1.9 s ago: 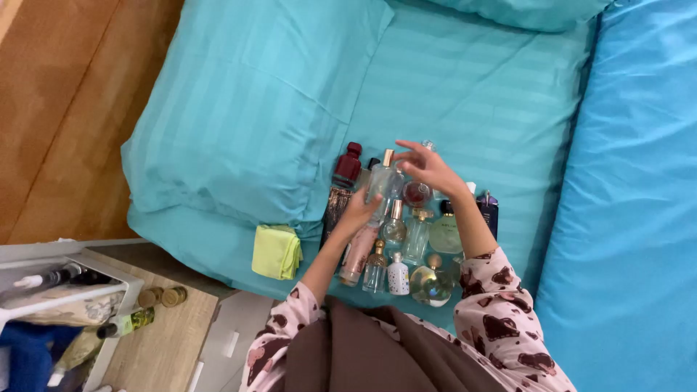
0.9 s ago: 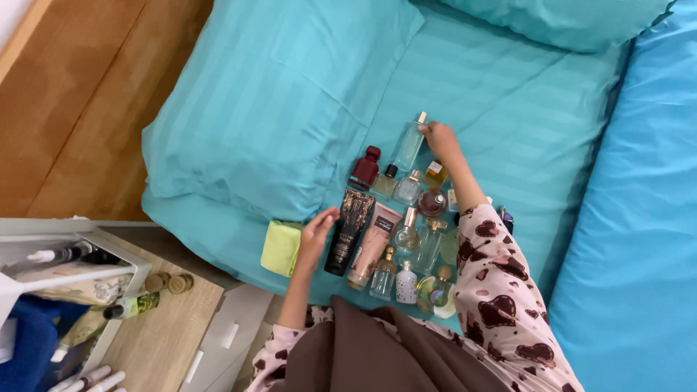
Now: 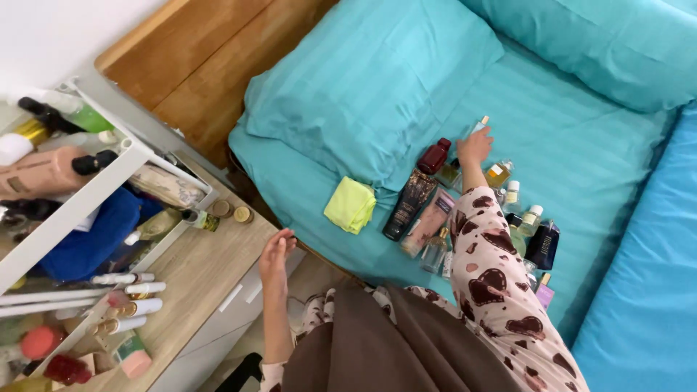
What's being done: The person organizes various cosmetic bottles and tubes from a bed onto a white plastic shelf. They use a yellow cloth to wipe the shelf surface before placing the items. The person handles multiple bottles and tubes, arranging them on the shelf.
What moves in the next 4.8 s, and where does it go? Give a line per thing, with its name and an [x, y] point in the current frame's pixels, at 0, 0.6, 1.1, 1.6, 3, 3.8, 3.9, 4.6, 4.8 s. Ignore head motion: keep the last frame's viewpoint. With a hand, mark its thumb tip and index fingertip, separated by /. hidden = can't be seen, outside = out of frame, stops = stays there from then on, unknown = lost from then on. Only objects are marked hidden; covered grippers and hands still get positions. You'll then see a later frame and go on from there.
small blue bottle with gold cap: hidden outside outside outside outside outside outside [491, 171] [482, 155]
square amber perfume bottle: hidden outside outside outside outside outside [25, 344] [364, 212] [389, 199]
frosted perfume bottle with silver cap: hidden outside outside outside outside outside outside [341, 205] [373, 189]
left hand: [281, 239]/[286, 231] [223, 273]/[224, 263] outside outside outside outside outside/[11, 322] [354, 202]/[352, 192] [381, 189]/[377, 181]
right hand: [457, 139]/[488, 129] [340, 117]/[360, 100] outside outside outside outside [0, 318]/outside [485, 171]/[509, 164] [482, 151]/[500, 141]

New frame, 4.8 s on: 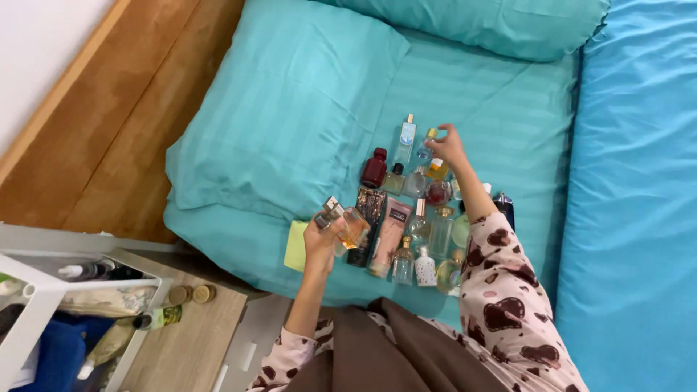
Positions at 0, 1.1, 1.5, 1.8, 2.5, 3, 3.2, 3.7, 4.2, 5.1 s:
small blue bottle with gold cap: [427, 146] [443, 137] [443, 137] [443, 137] [443, 137] hidden hidden hidden hidden hidden
square amber perfume bottle: [351, 226] [502, 162] [497, 163] [498, 160] hidden hidden hidden hidden hidden hidden
frosted perfume bottle with silver cap: [329, 228] [458, 159] [480, 160] [519, 160] hidden hidden hidden hidden hidden hidden
left hand: [340, 220]/[334, 212] [466, 152]/[457, 143] [489, 154]/[483, 146] [505, 150]/[498, 135] [301, 258]/[300, 252] outside outside outside outside outside
right hand: [425, 143]/[438, 127] [497, 166]/[507, 155] [501, 162]/[506, 151] [518, 166]/[523, 157] [480, 141]/[501, 122] [136, 345]/[118, 335] outside outside outside outside

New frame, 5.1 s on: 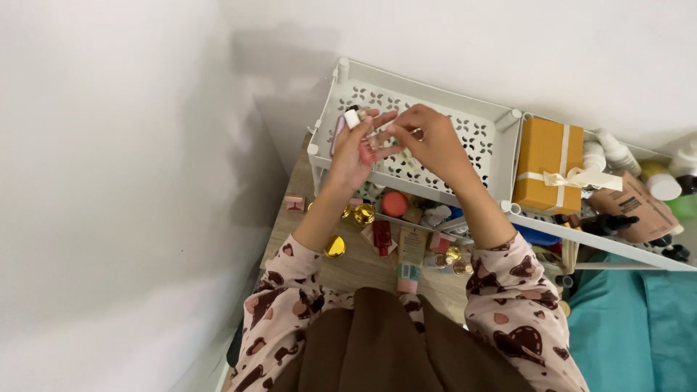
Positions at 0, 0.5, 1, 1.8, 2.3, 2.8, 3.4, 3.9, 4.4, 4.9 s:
pink vial with white cap: [357, 131] [339, 133] [339, 132] [298, 137] [296, 141] [296, 144] [294, 148] [286, 154] [273, 169] [307, 176]
clear vial with green cap: [407, 156] [414, 132] [361, 124] [320, 125] [316, 129] [317, 131] [315, 136] [306, 141] [294, 153] [329, 163]
amber vial with white cap: [366, 156] [366, 156] [367, 151] [368, 144] [379, 140] [371, 139] [351, 150] [373, 111] [433, 108] [469, 158]
slim pink and lilac tubes: [352, 145] [352, 145] [352, 145] [352, 145] [352, 145] [357, 149] [344, 144] [366, 112] [426, 112] [459, 162]
tiny dark round bottle: [353, 109] [353, 109] [353, 109] [353, 109] [353, 109] [353, 109] [353, 109] [353, 109] [353, 109] [452, 168]
left hand: [371, 117]/[379, 110] [348, 116]/[354, 105] [356, 119]/[359, 110] [315, 122]/[315, 111] [310, 128]/[311, 115] [311, 130]/[312, 118] [308, 135]/[308, 124] [300, 141]/[299, 129] [287, 155]/[285, 141] [325, 164]/[324, 149]
right hand: [387, 134]/[385, 130] [411, 145]/[414, 128] [372, 123]/[373, 109] [364, 159]/[373, 134] [365, 135]/[371, 126] [363, 142]/[355, 133] [349, 156]/[342, 140] [359, 126]/[360, 110] [423, 127]/[425, 113] [458, 182]/[457, 157]

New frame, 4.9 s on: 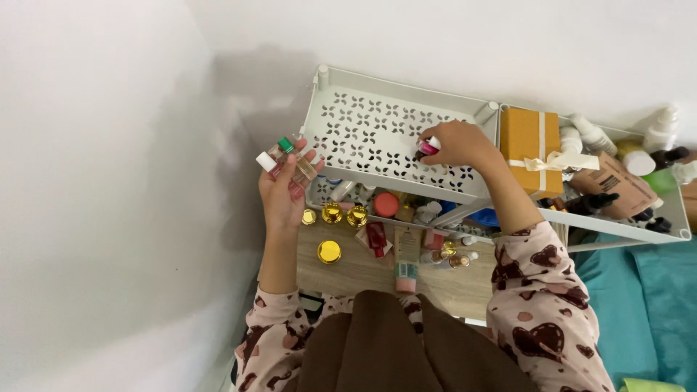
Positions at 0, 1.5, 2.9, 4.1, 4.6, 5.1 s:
pink vial with white cap: [277, 172] outside outside outside outside outside
clear vial with green cap: [297, 158] outside outside outside outside outside
amber vial with white cap: [435, 143] outside outside outside outside outside
slim pink and lilac tubes: [427, 148] outside outside outside stops
tiny dark round bottle: [420, 155] outside hidden hidden hidden hidden
left hand: [292, 158]/[290, 143] outside outside outside outside outside
right hand: [426, 166]/[423, 142] outside outside outside outside outside

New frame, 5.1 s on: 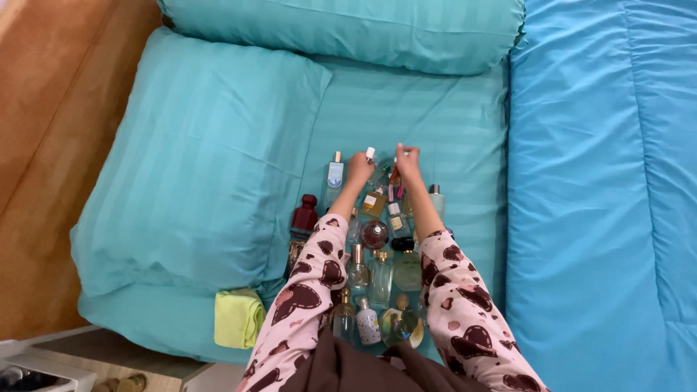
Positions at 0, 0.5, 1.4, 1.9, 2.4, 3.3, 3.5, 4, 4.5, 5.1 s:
pink vial with white cap: [369, 157] [363, 161] [348, 173] [348, 173] hidden hidden hidden hidden hidden hidden
amber vial with white cap: [399, 162] [386, 171] [371, 185] [371, 185] hidden hidden hidden hidden hidden hidden
yellow-green cloth: [239, 318] [239, 318] [238, 323] [198, 390] outside outside outside outside outside outside
left hand: [378, 163]/[371, 162] [371, 160]/[360, 150] [232, 328]/[205, 331] outside outside outside outside outside outside outside
right hand: [396, 143]/[403, 145] [383, 169]/[390, 152] [364, 301]/[363, 288] outside/[213, 375] outside outside outside outside outside outside

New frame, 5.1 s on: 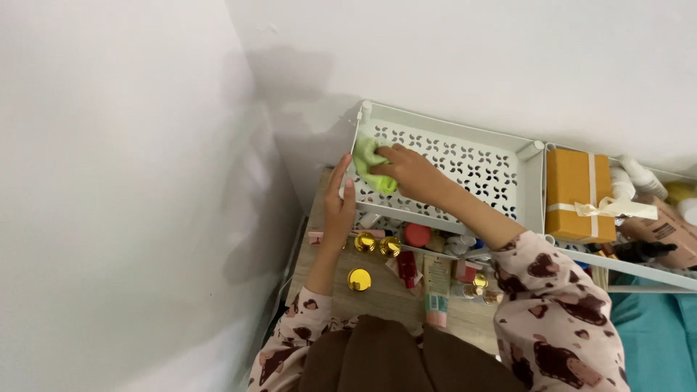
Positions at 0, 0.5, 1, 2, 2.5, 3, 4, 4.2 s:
yellow-green cloth: [372, 166] [449, 168] [367, 137] [503, 170] [481, 189] [451, 183] [363, 132] [349, 138]
left hand: [350, 180]/[348, 157] [348, 179]/[345, 155] [345, 179]/[342, 155] [348, 184]/[343, 160] [350, 184]/[352, 169] [345, 178]/[352, 181] [343, 198]/[326, 153] [342, 200]/[327, 154]
right hand: [398, 173]/[373, 165] [485, 186]/[441, 186] [377, 161]/[361, 134] [544, 185]/[505, 188] [500, 206]/[485, 184] [449, 202]/[458, 187] [369, 156]/[367, 125] [360, 163]/[353, 140]

